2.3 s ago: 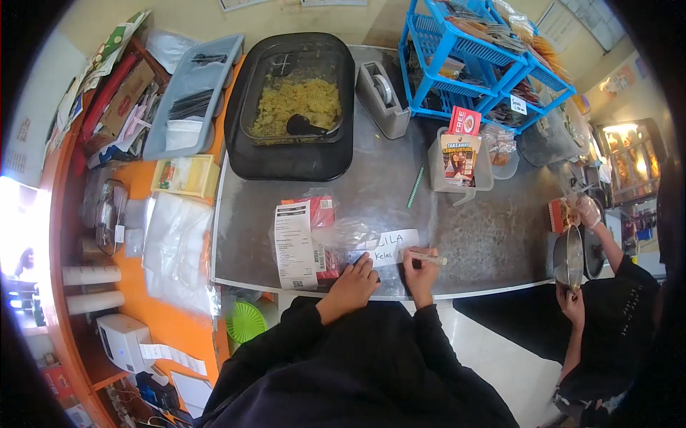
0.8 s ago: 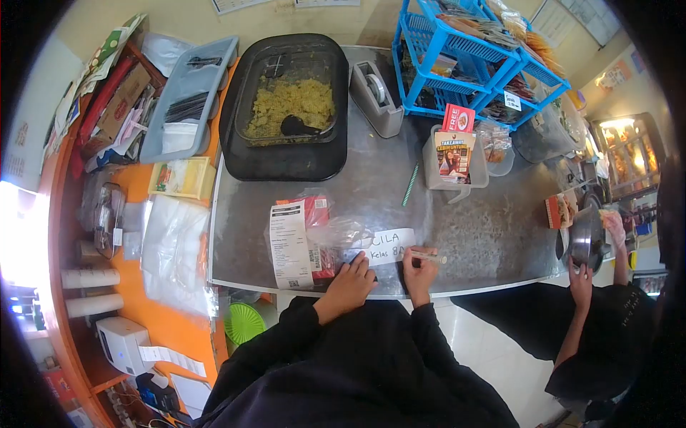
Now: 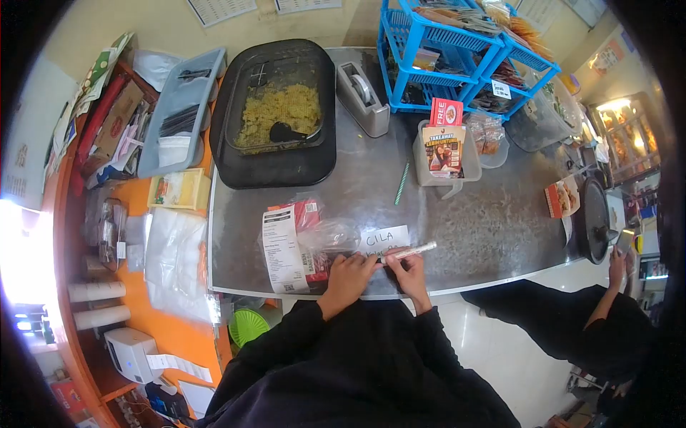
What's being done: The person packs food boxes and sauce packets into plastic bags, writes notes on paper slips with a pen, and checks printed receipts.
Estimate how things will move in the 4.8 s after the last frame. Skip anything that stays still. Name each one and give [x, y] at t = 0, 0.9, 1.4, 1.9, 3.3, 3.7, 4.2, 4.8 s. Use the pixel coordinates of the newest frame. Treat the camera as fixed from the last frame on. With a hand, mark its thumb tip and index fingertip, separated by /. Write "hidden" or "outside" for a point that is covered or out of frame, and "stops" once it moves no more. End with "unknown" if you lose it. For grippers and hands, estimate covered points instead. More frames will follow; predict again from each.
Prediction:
white marker pen: [408, 253] [351, 63] [342, 62] stops
handwritten paper slip: [384, 242] [390, 248] [388, 263] [359, 288] [318, 299] [299, 273] [289, 273] [290, 273]
left hand: [380, 267]/[371, 259] [388, 253]/[391, 226] [390, 250]/[394, 239] [347, 287]/[353, 276] [290, 302]/[289, 292] [276, 271]/[272, 263] [268, 272]/[262, 264] [316, 280]/[317, 265]
right hand: [387, 258]/[386, 255] [346, 71]/[353, 63] [370, 103]/[377, 99] [383, 116]/[392, 119] [370, 282]/[363, 275] [338, 261]/[340, 259] [374, 204]/[388, 193] [380, 102]/[383, 104]

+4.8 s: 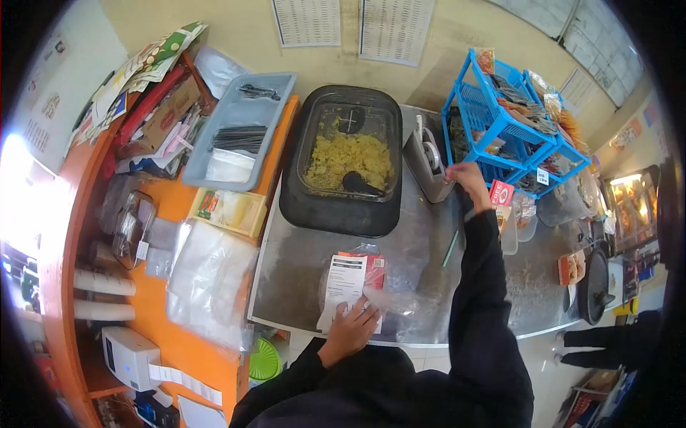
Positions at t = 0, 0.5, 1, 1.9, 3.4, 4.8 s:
handwritten paper slip: [349, 318] [349, 320] [347, 317] [335, 323] [208, 364] hidden
bagged red food box with receipt: [355, 287] [355, 287] [355, 287] [356, 287] [194, 356] hidden
left hand: [374, 326]/[377, 313] [367, 325]/[365, 313] [369, 334]/[362, 312] [367, 339]/[359, 317] [185, 375]/[183, 367] [458, 381]/[456, 378]
right hand: [447, 173]/[448, 175] [451, 184]/[458, 187] [336, 292]/[324, 283] [316, 282]/[296, 271] [204, 345]/[204, 342] [480, 382]/[483, 377]

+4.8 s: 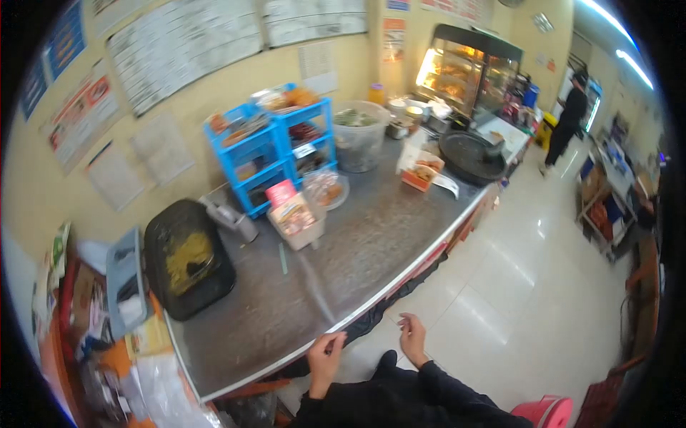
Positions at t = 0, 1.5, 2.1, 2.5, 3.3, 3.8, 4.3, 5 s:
white and orange food box: [422, 171] [417, 199] [339, 297] [264, 306] [232, 297] [247, 298] stops
printed receipt with QR code: [447, 185] [442, 211] [370, 321] [289, 330] [263, 325] stops
left hand: [342, 336]/[342, 336] [398, 209]/[399, 219] [311, 322]/[317, 329] [243, 330]/[249, 335] [184, 288]/[201, 284] [242, 308]/[227, 310] [226, 297]/[224, 305] [254, 318]/[234, 290]
right hand: [405, 320]/[402, 314] [440, 223]/[441, 222] [367, 319]/[367, 314] [296, 327]/[294, 320] [236, 230]/[239, 240] [260, 289]/[268, 276] [253, 275]/[268, 265] [273, 299]/[256, 286]

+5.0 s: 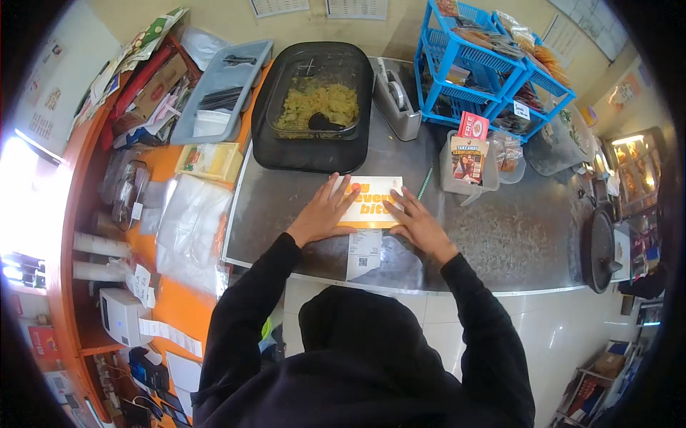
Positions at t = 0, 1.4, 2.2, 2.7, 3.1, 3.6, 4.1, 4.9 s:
white and orange food box: [369, 202] [359, 146] [357, 202] [356, 203] stops
printed receipt with QR code: [363, 253] [363, 233] [360, 250] stops
left hand: [355, 230]/[358, 187] [362, 271]/[365, 256] [359, 279]/[359, 262] [192, 351]/[187, 348] [167, 329]/[165, 332] [163, 349]/[167, 344] [154, 344]/[161, 337] [169, 341]/[175, 337]
right hand: [393, 228]/[387, 203] [380, 183]/[383, 146] [370, 228]/[376, 200] [370, 231]/[371, 205] [206, 325]/[196, 311] [174, 350]/[167, 339] [160, 349]/[152, 340] [156, 347]/[153, 345]

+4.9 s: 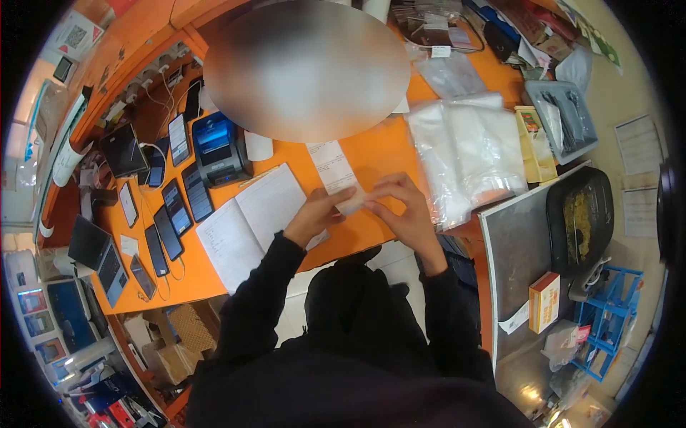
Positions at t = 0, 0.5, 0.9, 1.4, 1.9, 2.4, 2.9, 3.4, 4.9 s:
small white sticker label: [353, 203] [527, 295] [536, 333] [534, 311] [542, 310] hidden hidden hidden [541, 312]
clear plastic bag: hidden hidden hidden hidden hidden hidden [485, 145] [484, 140] [480, 351]
left hand: [351, 192]/[352, 189] [436, 278]/[435, 282] [536, 320]/[549, 314] [538, 309]/[552, 302] [535, 306]/[551, 300] [512, 208]/[512, 200] [496, 190]/[492, 181] [501, 181]/[502, 166] [496, 320]/[486, 333]
right hand: [371, 202]/[373, 196] [532, 309]/[527, 301] [544, 339]/[540, 338] [538, 314]/[532, 320] [536, 319]/[545, 316] [544, 320]/[551, 313] [507, 194]/[506, 185] [506, 179]/[504, 166] [483, 394]/[482, 388]

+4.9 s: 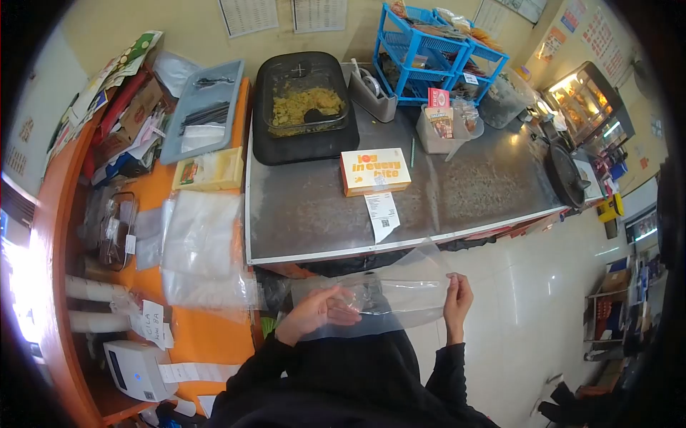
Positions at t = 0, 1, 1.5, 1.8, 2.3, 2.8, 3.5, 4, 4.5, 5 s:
clear plastic bag: [381, 296] [469, 204] [471, 204] [457, 207] [491, 213] [477, 202] [483, 216] [453, 201] [442, 216] [420, 218]
left hand: [335, 287]/[353, 294] [468, 220]/[470, 221] [488, 222]/[476, 217] [412, 201]/[401, 215] [497, 203]/[492, 185] [426, 200]/[426, 190] [458, 222]/[450, 231] [466, 242]/[457, 233] [424, 214]/[423, 206] [427, 224]/[428, 213]
right hand: [455, 277]/[448, 276] [471, 229]/[478, 215] [491, 212]/[495, 212] [507, 207]/[506, 205] [471, 236]/[474, 217] [513, 181]/[496, 177] [496, 194]/[497, 198] [429, 217]/[430, 195] [454, 245]/[448, 210] [407, 183]/[395, 157]

